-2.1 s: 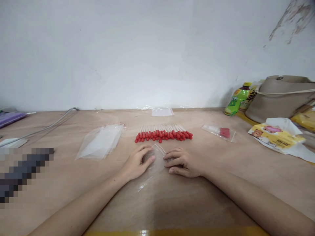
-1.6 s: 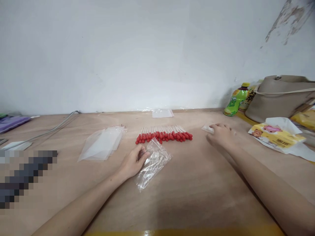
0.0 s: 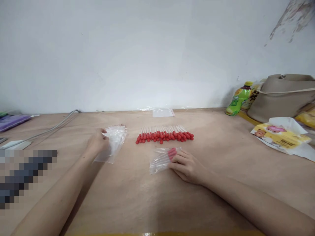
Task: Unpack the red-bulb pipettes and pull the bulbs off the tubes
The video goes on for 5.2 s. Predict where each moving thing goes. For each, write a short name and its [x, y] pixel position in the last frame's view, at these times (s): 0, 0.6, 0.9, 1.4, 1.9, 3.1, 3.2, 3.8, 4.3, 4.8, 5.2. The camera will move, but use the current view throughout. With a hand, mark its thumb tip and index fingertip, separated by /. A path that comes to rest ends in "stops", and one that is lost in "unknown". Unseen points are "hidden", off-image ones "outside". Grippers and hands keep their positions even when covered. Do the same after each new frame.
empty clear zip bag: [109, 146] [102, 149] stops
clear zip bag for pipettes: [165, 160] [168, 160] [166, 160] [160, 162] [160, 162] [159, 162] [159, 163] [159, 161] [161, 159] [161, 161] [161, 162]
left hand: [106, 137]/[105, 133] [156, 162]/[161, 150] [161, 175]/[168, 160] [167, 162]/[173, 156] [169, 163]/[177, 159] [169, 162]/[173, 161] [169, 162]/[173, 162] [167, 159]/[170, 162] [160, 155]/[164, 152] [159, 166]/[160, 150] [159, 167]/[162, 150]
right hand: [173, 165]/[170, 168] [179, 157]/[181, 162] [181, 152]/[184, 156] [176, 160]/[176, 160] [176, 161]/[177, 164] [175, 164]/[175, 166] [175, 164]/[175, 166] [175, 160]/[173, 163] [174, 155]/[170, 157] [167, 169]/[167, 156] [166, 163]/[166, 156]

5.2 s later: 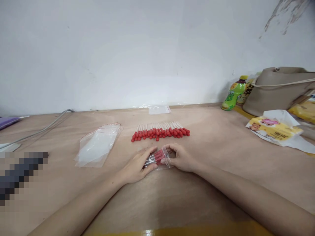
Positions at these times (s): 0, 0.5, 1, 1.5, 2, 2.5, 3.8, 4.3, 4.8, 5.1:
small bunch of red-bulb pipettes: hidden [162, 156] [167, 154] [183, 135] [168, 127] hidden hidden hidden hidden hidden
red-bulb pipettes: hidden hidden hidden hidden hidden hidden [165, 154] [190, 115] [177, 128] hidden
right hand: [162, 161]/[162, 153] [162, 157]/[162, 155] [168, 160]/[166, 154] [189, 129]/[186, 128] [167, 127]/[163, 127] [174, 146]/[174, 149] [168, 153]/[168, 154] [194, 116]/[193, 114] [176, 129]/[174, 126] [176, 145]/[176, 147]

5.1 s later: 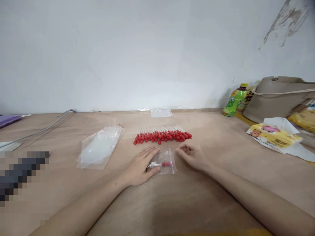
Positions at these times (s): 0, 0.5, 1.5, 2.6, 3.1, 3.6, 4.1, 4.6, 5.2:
clear zip bag for pipettes: [161, 162] [162, 162] [161, 162] [162, 162] [158, 165] [152, 163] [95, 154] [93, 168] [93, 168]
red-bulb pipette: [163, 165] [170, 156] [186, 132] [186, 134] hidden hidden hidden hidden hidden
red-bulb pipette: hidden hidden hidden hidden hidden hidden [138, 136] [138, 135] [134, 128]
left hand: [159, 169]/[160, 150] [159, 169]/[162, 151] [159, 170]/[162, 153] [159, 171]/[161, 153] [155, 161]/[155, 150] [146, 149]/[143, 151] [97, 143]/[99, 143] [136, 139]/[134, 140] [131, 135]/[130, 134]
right hand: [179, 149]/[179, 150] [177, 156]/[177, 156] [184, 129]/[185, 131] [183, 137]/[182, 136] [171, 176]/[160, 162] [171, 163]/[162, 158] [170, 164]/[164, 161] [169, 165]/[164, 161] [169, 162]/[164, 157]

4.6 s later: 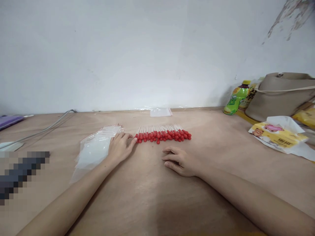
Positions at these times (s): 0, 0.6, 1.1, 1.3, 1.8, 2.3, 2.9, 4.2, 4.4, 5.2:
red-bulb pipette: [136, 135] [132, 128] [155, 153] [154, 154] [156, 155] [157, 156] [157, 157] [155, 156] [156, 157] [152, 159]
left hand: [135, 139]/[133, 139] [129, 135]/[129, 134] [150, 156]/[152, 155] [152, 158]/[154, 151] [155, 157]/[160, 151] [157, 158]/[162, 150] [156, 160]/[159, 159] [155, 158]/[160, 154] [155, 159]/[159, 157] [150, 160]/[155, 159]
right hand: [168, 165]/[163, 161] [168, 162]/[163, 157] [164, 158]/[161, 151] [162, 155]/[161, 155] [161, 157]/[157, 153] [160, 158]/[157, 154] [162, 160]/[160, 158] [162, 158]/[157, 154] [162, 159]/[159, 155] [169, 159]/[164, 156]

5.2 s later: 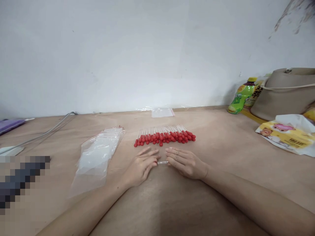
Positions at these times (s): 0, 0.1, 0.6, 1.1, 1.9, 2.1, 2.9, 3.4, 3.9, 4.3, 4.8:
red-bulb pipette: [156, 163] [147, 159] [126, 141] hidden hidden hidden hidden hidden hidden hidden hidden
clear pipette tube: [164, 163] [171, 153] [162, 150] [154, 152] [150, 151] stops
red-bulb pipette: hidden hidden hidden [139, 140] [139, 138] [136, 144] [155, 160] [155, 163] [157, 166] stops
left hand: [154, 163]/[158, 162] [151, 161]/[155, 160] [130, 142]/[130, 139] [135, 141]/[133, 141] [136, 140]/[136, 140] [138, 147]/[139, 145] [154, 166]/[158, 154] [155, 165]/[160, 160] [155, 167]/[159, 165] [154, 168]/[159, 167] [154, 169]/[159, 168]
right hand: [173, 162]/[168, 159] [175, 156]/[170, 154] [168, 153]/[164, 153] [153, 159]/[153, 157] [156, 160]/[154, 151] [165, 157]/[162, 143] [165, 162]/[164, 160] [162, 165]/[157, 159] [164, 168]/[159, 164] [165, 169]/[161, 167] [170, 169]/[163, 167]

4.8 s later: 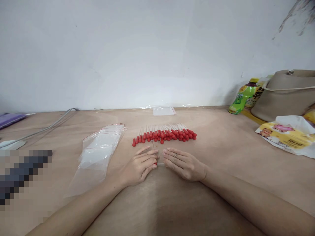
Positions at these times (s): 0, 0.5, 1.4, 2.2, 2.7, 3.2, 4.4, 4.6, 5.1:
red-bulb pipette: [156, 164] [155, 166] [126, 141] hidden hidden hidden hidden hidden hidden
clear pipette tube: hidden [162, 166] [155, 147] [152, 153] [151, 152] [151, 152] [151, 152] [151, 152] hidden
red-bulb pipette: hidden hidden hidden [144, 137] [140, 139] [133, 134] [153, 157] [153, 157] [155, 158]
left hand: [154, 165]/[159, 164] [152, 166]/[157, 168] [133, 139]/[129, 133] [143, 147]/[147, 138] [140, 144]/[142, 137] [131, 139]/[128, 137] [138, 147]/[143, 146] [142, 146]/[146, 144] [157, 161]/[159, 157]
right hand: [170, 166]/[164, 163] [173, 167]/[165, 164] [157, 154]/[156, 153] [148, 167]/[148, 153] [150, 165]/[148, 152] [158, 154]/[155, 144] [166, 157]/[164, 158] stops

